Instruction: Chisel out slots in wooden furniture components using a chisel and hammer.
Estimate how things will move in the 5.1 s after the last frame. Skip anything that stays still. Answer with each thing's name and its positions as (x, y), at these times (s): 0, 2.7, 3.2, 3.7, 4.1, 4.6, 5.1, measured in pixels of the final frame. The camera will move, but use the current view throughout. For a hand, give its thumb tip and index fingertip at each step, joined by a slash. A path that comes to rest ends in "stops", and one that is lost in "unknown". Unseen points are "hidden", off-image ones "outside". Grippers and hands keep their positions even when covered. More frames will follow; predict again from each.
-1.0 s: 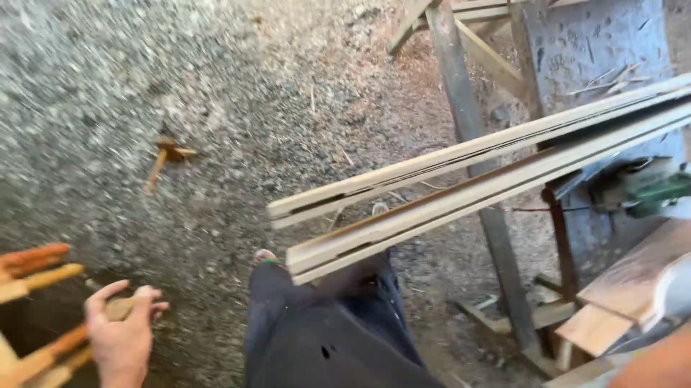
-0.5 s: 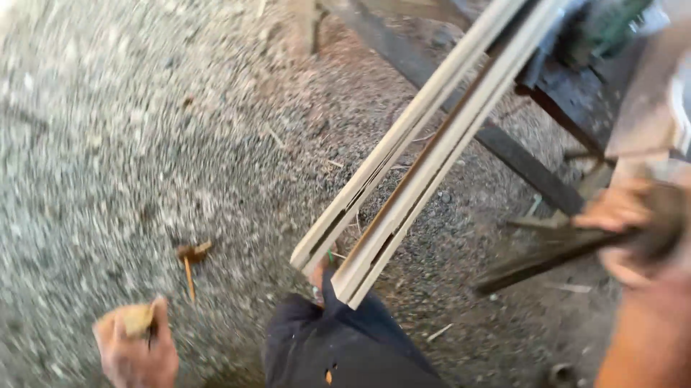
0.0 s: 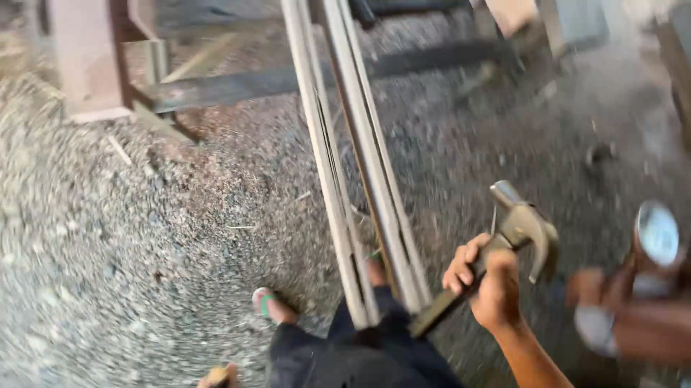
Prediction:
black-handled claw hammer: (491, 257) (233, 82) (253, 56) (276, 48) (281, 89) (262, 54) (270, 60)
right hand: (518, 257)/(474, 258) (217, 54)/(216, 61) (239, 48)/(236, 52) (271, 42)/(266, 42) (286, 83)/(266, 80) (259, 44)/(247, 47) (261, 51)/(254, 54)

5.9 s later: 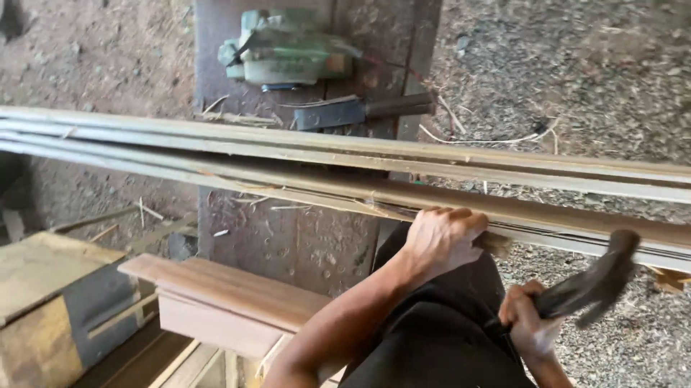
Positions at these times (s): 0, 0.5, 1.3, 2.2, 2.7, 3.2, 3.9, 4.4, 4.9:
wooden-handled narrow chisel: (445, 226) (231, 258) (197, 218) (450, 238) (450, 230) (441, 222) (425, 224) (419, 234) (402, 222)
black-handled claw hammer: (556, 300) (573, 269) (503, 215) (598, 305) (645, 327) (567, 305) (547, 297) (525, 281) (461, 280)
left hand: (474, 245)/(477, 223) (247, 243)/(265, 229) (215, 188)/(210, 198) (496, 266)/(502, 248) (501, 252)/(500, 233) (479, 236)/(482, 223) (463, 235)/(462, 222) (451, 233)/(443, 220) (439, 247)/(427, 221)
right hand: (509, 288)/(508, 298) (539, 285)/(542, 290) (494, 237)/(512, 239) (561, 296)/(562, 310) (582, 308)/(591, 318) (513, 297)/(515, 299) (493, 287)/(496, 296) (490, 278)/(493, 282) (456, 279)/(460, 282)

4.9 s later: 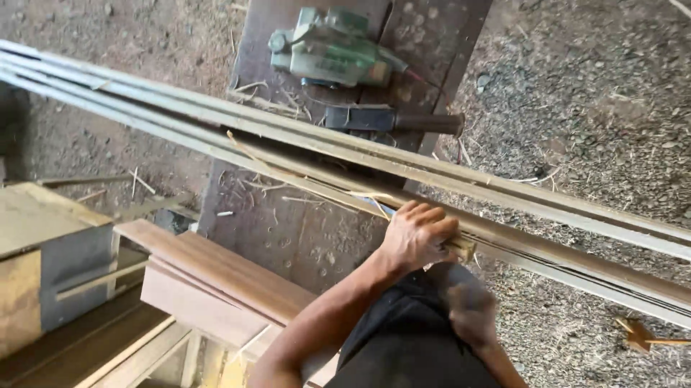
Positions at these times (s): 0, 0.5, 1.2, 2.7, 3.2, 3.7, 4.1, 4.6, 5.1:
wooden-handled narrow chisel: (421, 228) (389, 229) (332, 216) (349, 183) outside (343, 307) (453, 266) (471, 241) (472, 248)
black-handled claw hammer: (462, 296) (466, 280) (523, 291) (503, 270) (528, 275) (468, 58) (426, 44) stops
left hand: (452, 258)/(446, 231) (420, 242)/(413, 236) (374, 213)/(379, 188) (357, 187)/(361, 168) outside (398, 318)/(367, 302) (521, 319)/(496, 287) (459, 264)/(453, 257) (449, 229)/(475, 236)
right hand: (457, 295)/(460, 298) (457, 292)/(454, 292) (501, 298)/(502, 310) (484, 292)/(490, 310) (513, 288)/(527, 300) (463, 81)/(473, 68) (458, 174)/(457, 191) (485, 246)/(477, 262) (478, 241)/(483, 256)

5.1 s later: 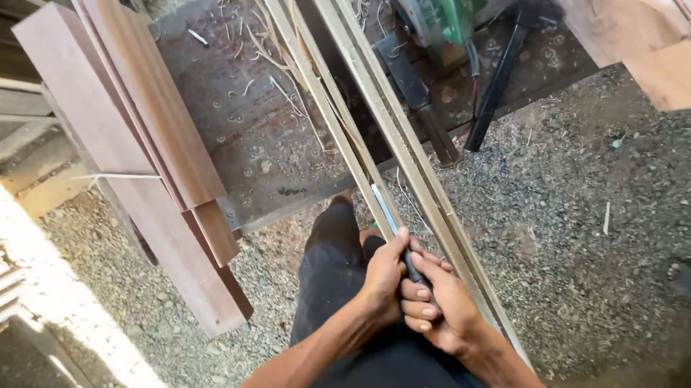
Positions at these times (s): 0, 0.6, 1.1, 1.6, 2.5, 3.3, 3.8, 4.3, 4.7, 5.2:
wooden-handled narrow chisel: (406, 254) (394, 231) (357, 152) (351, 134) (380, 198) (359, 145) (353, 145) (338, 118) (345, 137) (353, 146)
left hand: (400, 226)/(415, 247) (390, 202)/(398, 220) (356, 140)/(371, 161) (351, 115)/(364, 137) (378, 177)/(390, 197) (357, 128)/(369, 143) (352, 121)/(366, 141) (355, 137)/(366, 156) (346, 118)/(357, 137) (354, 127)/(364, 147)
right hand: (415, 253)/(411, 265) (400, 228)/(397, 232) (369, 156)/(368, 164) (362, 139)/(361, 140) (387, 195)/(382, 195) (368, 145)/(366, 150) (360, 139)/(362, 151) (354, 142)/(347, 138) (353, 142)/(346, 133) (361, 154)/(353, 144)

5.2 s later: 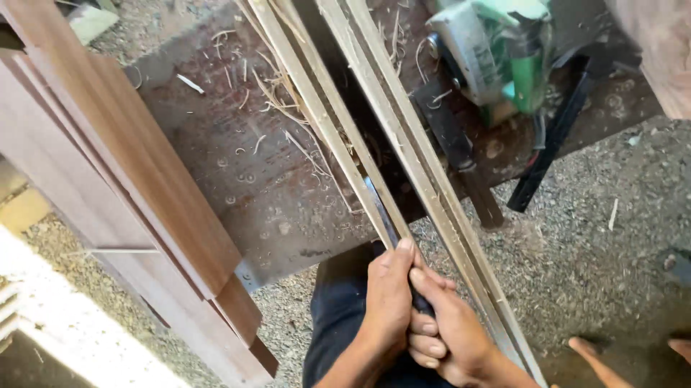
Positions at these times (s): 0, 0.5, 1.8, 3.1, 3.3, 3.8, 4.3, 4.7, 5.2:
wooden-handled narrow chisel: (406, 264) (394, 245) outside outside outside outside outside outside outside
black-handled claw hammer: (561, 127) (561, 127) (561, 127) outside outside outside outside outside outside
left hand: (406, 240)/(419, 266) (384, 206)/(402, 231) outside outside outside outside outside outside outside
right hand: (416, 274)/(404, 259) (396, 229)/(387, 234) (523, 367)/(509, 372) outside outside outside outside outside outside

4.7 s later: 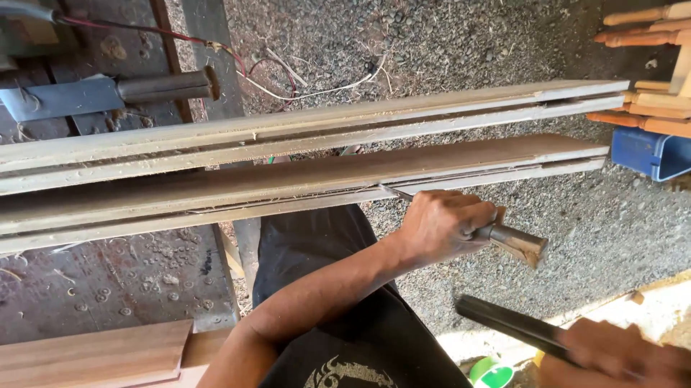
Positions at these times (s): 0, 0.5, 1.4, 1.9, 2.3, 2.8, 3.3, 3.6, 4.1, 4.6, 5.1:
wooden-handled narrow chisel: (466, 221) (456, 187) (447, 195) (432, 202) (233, 224) (346, 210) (351, 199) (359, 195) (350, 185) (357, 194) (68, 235)
black-handled claw hammer: (572, 345) (607, 299) (531, 246) (538, 282) (509, 294) (522, 285) (505, 275) (500, 278) (480, 278) (491, 269) (511, 244)
left hand: (486, 217)/(491, 220) (491, 186)/(482, 185) (475, 196)/(470, 185) (456, 210)/(457, 200) (250, 186)/(246, 183) (360, 219)/(388, 182) (386, 210)/(381, 190) (391, 208)/(396, 191) (382, 195)/(379, 185) (379, 187)/(376, 185) (152, 163)/(117, 177)
right hand: (673, 349)/(640, 375) (611, 268)/(617, 284) (485, 243)/(487, 241) (521, 244)/(524, 240) (473, 265)/(472, 263) (497, 248)/(498, 244) (475, 243)/(474, 240) (470, 247)/(468, 245) (459, 246)/(454, 243) (462, 241)/(461, 238) (478, 220)/(476, 217)

